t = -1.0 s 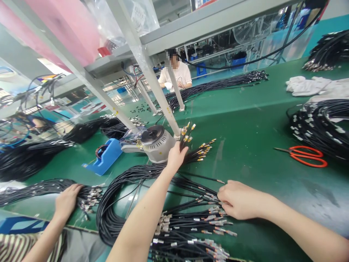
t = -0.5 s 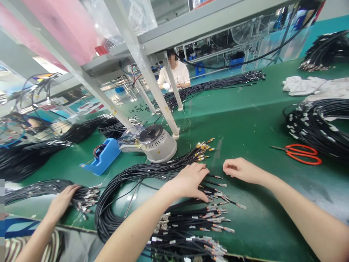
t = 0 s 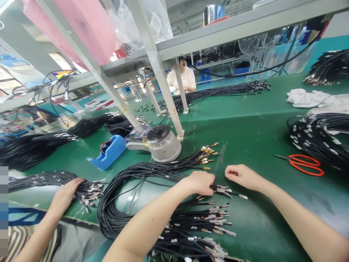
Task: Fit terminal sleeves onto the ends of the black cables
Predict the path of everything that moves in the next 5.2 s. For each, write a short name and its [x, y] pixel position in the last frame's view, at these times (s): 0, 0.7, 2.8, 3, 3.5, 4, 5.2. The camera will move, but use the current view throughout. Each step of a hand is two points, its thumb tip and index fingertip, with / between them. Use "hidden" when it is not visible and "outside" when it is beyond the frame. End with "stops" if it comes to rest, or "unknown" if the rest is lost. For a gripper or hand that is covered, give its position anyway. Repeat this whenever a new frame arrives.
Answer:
bunch of black cables with silver terminals: [212, 188] [186, 157] [155, 151] [167, 152] [172, 154] stops
small yellow terminal sleeve: hidden [196, 142] [151, 152] [178, 138] [182, 138] [179, 151] [180, 151]
left hand: [212, 193]/[212, 186] [188, 158]/[189, 160] [168, 147]/[174, 155] [173, 149]/[177, 152] [179, 153]/[179, 154] stops
right hand: [228, 175]/[230, 180] [201, 148]/[197, 141] [147, 151]/[158, 163] [175, 141]/[180, 145] [179, 145]/[181, 142] [179, 150]/[186, 159] [179, 150]/[188, 158]

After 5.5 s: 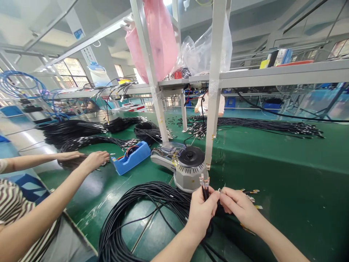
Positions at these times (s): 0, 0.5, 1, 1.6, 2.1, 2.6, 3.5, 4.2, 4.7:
bunch of black cables with silver terminals: [206, 194] [204, 196] [204, 195] [210, 199] [198, 183] [211, 188] hidden [211, 197] [207, 200]
small yellow terminal sleeve: hidden hidden hidden hidden hidden hidden [163, 221] [238, 178] [234, 178]
left hand: [219, 190]/[214, 197] [215, 189]/[213, 196] [217, 194]/[214, 197] [222, 199]/[225, 210] [206, 178]/[211, 190] [218, 184]/[226, 201] unknown
right hand: [218, 193]/[226, 208] [222, 192]/[218, 193] [218, 188]/[219, 198] [222, 194]/[220, 197] unknown

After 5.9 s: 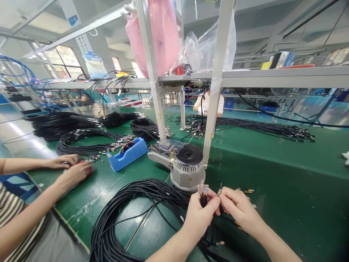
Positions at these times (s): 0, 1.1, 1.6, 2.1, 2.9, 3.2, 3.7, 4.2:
bunch of black cables with silver terminals: [203, 201] [205, 199] [205, 199] [204, 199] [204, 200] [204, 198] [204, 193] [197, 192]
small yellow terminal sleeve: [221, 194] [218, 193] [219, 195] [218, 195] [216, 196] [220, 197] [221, 194] [210, 186]
left hand: [222, 196]/[218, 201] [219, 196]/[215, 199] [221, 197]/[220, 203] [219, 194]/[218, 202] [221, 199]/[219, 207] [220, 200]/[218, 207] [219, 195]/[220, 201] [211, 190]/[213, 196]
right hand: [218, 194]/[225, 212] [219, 189]/[220, 195] [219, 191]/[220, 198] [220, 190]/[219, 194] [218, 192]/[220, 200] [221, 194]/[221, 202] [221, 186]/[221, 190] [212, 173]/[213, 187]

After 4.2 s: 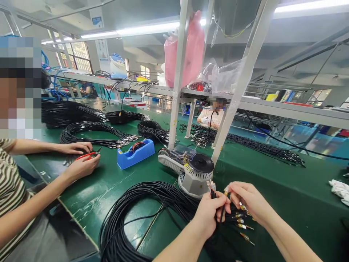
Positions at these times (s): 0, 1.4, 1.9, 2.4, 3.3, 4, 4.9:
bunch of black cables with silver terminals: [214, 197] [208, 192] [209, 193] [214, 195] [221, 203] [214, 202] [220, 200]
small yellow terminal sleeve: hidden hidden [181, 167] [217, 200] [233, 202] [228, 203] [226, 197]
left hand: [229, 196]/[229, 202] [217, 191]/[219, 190] [222, 190]/[221, 191] [226, 196]/[221, 195] [234, 203]/[230, 203] [227, 195]/[224, 204] [234, 201]/[225, 200]
right hand: [229, 182]/[228, 194] [179, 167]/[181, 171] [182, 162]/[182, 164] [218, 201]/[226, 221] [234, 198]/[239, 217] [232, 200]/[239, 213] [233, 194]/[227, 190]

